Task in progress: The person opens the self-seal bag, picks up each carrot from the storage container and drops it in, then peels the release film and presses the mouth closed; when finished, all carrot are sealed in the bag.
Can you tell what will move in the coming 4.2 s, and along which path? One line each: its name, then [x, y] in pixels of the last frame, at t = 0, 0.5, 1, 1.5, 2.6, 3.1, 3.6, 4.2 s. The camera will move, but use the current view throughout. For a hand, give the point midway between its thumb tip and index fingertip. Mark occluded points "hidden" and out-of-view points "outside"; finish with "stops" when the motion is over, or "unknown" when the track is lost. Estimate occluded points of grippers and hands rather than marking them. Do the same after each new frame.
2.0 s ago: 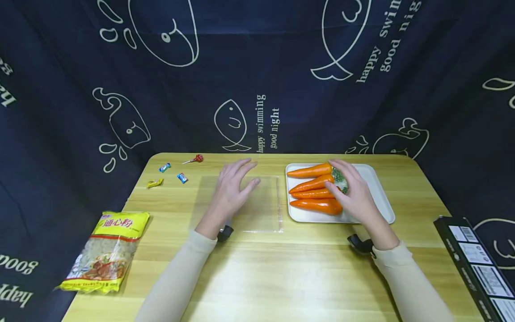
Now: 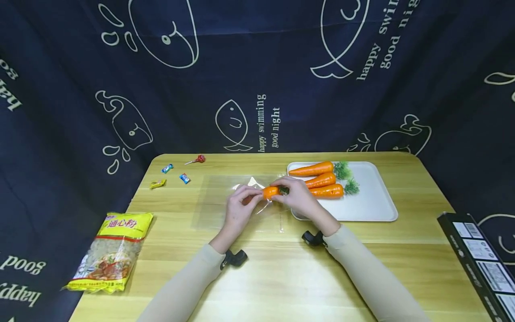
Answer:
orange carrot with green top: [266, 193] [257, 201] [257, 203] stops
orange carrot with green top: [325, 191] [325, 191] [321, 191] [324, 186] [258, 192] stops
left hand: [267, 196] [268, 196] [268, 197] [267, 197] [268, 197] [268, 197] [269, 172] [275, 170]
right hand: [274, 192] [272, 193] [342, 181] [341, 186] [278, 185] [275, 215] stops

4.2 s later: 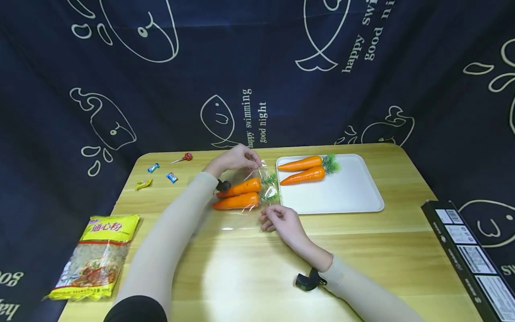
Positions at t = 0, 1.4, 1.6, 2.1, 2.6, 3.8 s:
orange carrot with green top: [240, 201] [291, 229] [292, 227] [280, 226] stops
orange carrot with green top: [242, 188] [274, 225] [275, 224] [270, 226] [269, 229] [270, 231]
clear self-seal bag: [235, 197] [278, 207] [278, 206] [271, 206] [268, 210] [270, 212]
left hand: [263, 166] [254, 159] [256, 158] [266, 160] [269, 164] [266, 167]
right hand: [267, 212] [322, 172] [323, 170] [300, 163] [270, 164] [288, 160]

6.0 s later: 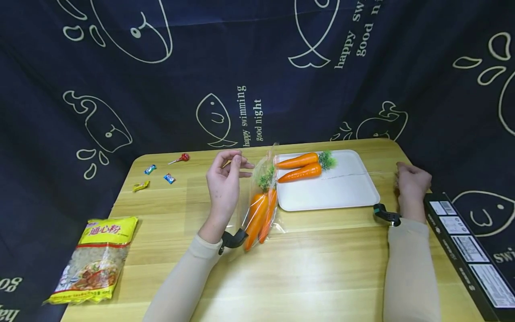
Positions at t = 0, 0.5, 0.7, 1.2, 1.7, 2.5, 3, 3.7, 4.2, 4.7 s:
orange carrot with green top: [269, 213] [270, 214] [266, 213] [285, 212] [285, 209] [284, 209] [285, 208] [285, 206] [275, 210] [277, 205]
orange carrot with green top: [257, 216] [258, 217] [254, 214] [266, 211] [266, 210] [264, 209] [264, 209] [266, 206] [258, 208] [259, 204]
clear self-seal bag: [261, 199] [262, 200] [258, 197] [271, 195] [271, 192] [266, 196] [267, 195] [267, 192] [263, 196] [264, 195]
left hand: [245, 154] [243, 154] [238, 152] [236, 150] [252, 158] [243, 161] [239, 166] [247, 165] [257, 163] [262, 167]
right hand: [402, 163] [294, 149] [281, 158] [301, 166] [303, 161] [306, 160] [309, 168] [303, 166] [287, 165] [280, 166]

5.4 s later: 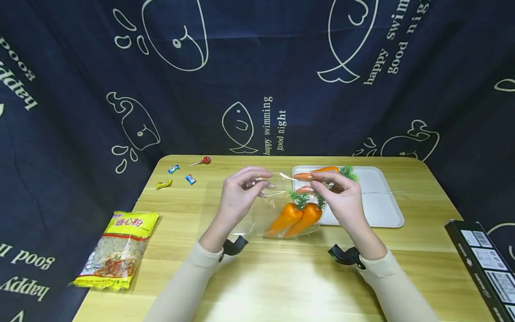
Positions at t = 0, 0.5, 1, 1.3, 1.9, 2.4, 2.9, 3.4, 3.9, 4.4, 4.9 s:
orange carrot with green top: [305, 219] [304, 242] [289, 288] stops
orange carrot with green top: [286, 217] [282, 241] [270, 287] stops
orange carrot with green top: [307, 190] [307, 190] [307, 190] [307, 190] [307, 190] [321, 183] [321, 183] [316, 174] [281, 184] [269, 199] [268, 202]
clear self-seal bag: [288, 207] [285, 229] [273, 276] stops
clear self-seal bag: [248, 206] [248, 206] [248, 206] [248, 206] [245, 202] [247, 201] [249, 199] [258, 190] [260, 193] stops
left hand: [275, 180] [267, 195] [251, 226] [248, 227] [274, 194] [277, 205] [272, 191] [266, 176] [271, 178] [277, 184] [275, 184]
right hand: [317, 180] [323, 197] [296, 226] [299, 222] [346, 179] [341, 184] [341, 185] [337, 180] [292, 184] [279, 194] [334, 166]

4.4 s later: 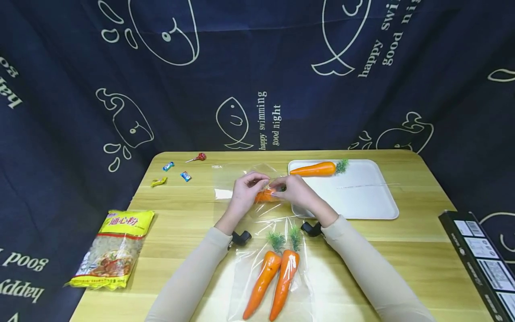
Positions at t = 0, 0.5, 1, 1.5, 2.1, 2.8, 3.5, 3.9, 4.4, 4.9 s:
orange carrot with green top: [264, 196] [263, 198] [263, 198] [263, 198] [263, 198] [263, 198] [263, 198] [263, 198] [262, 192] [301, 197]
orange carrot with green top: [316, 170] [315, 170] [324, 168] [293, 185] [271, 182] [271, 180] [271, 180] [271, 180] [264, 175] [285, 193]
clear self-seal bag: [249, 193] [250, 192] [249, 192] [249, 192] [249, 191] [249, 192] [254, 188] [253, 189] [264, 174] [286, 176]
left hand: [273, 180] [271, 180] [270, 179] [272, 180] [273, 182] [273, 181] [294, 169] [291, 170] [273, 137] [250, 145]
right hand: [275, 189] [330, 160] [342, 168] [312, 185] [280, 179] [280, 200] [284, 203] [283, 204] [299, 184] [324, 155]

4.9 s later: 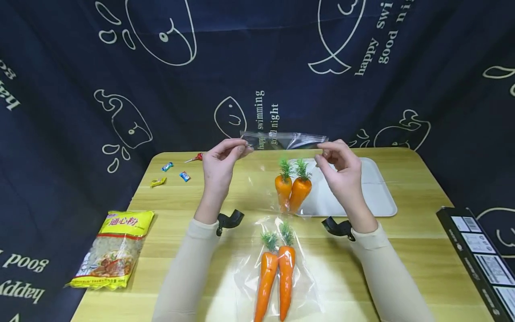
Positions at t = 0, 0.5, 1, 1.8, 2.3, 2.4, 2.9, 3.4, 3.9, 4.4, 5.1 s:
orange carrot with green top: [299, 192] [300, 191] [301, 186] [285, 194] [286, 194] [286, 194] [285, 191] [291, 181] [277, 183] [267, 186] [268, 185]
orange carrot with green top: [283, 191] [283, 189] [285, 188] [274, 187] [275, 189] [275, 189] [275, 191] [279, 185] [264, 185] [257, 189] [258, 189]
clear self-seal bag: [284, 174] [285, 172] [287, 169] [275, 179] [276, 179] [276, 179] [275, 179] [275, 170] [269, 171] [260, 173] [261, 173]
thin release film strip: hidden hidden hidden hidden hidden hidden [268, 139] [289, 127] [334, 140] [350, 184] [350, 184]
left hand: [249, 144] [253, 140] [258, 139] [261, 136] [266, 137] [266, 138] [267, 141] [243, 133] stops
right hand: [322, 153] [329, 142] [328, 134] [264, 136] [270, 136] [272, 136] [278, 138] [326, 126] [382, 150] [399, 169] [331, 134]

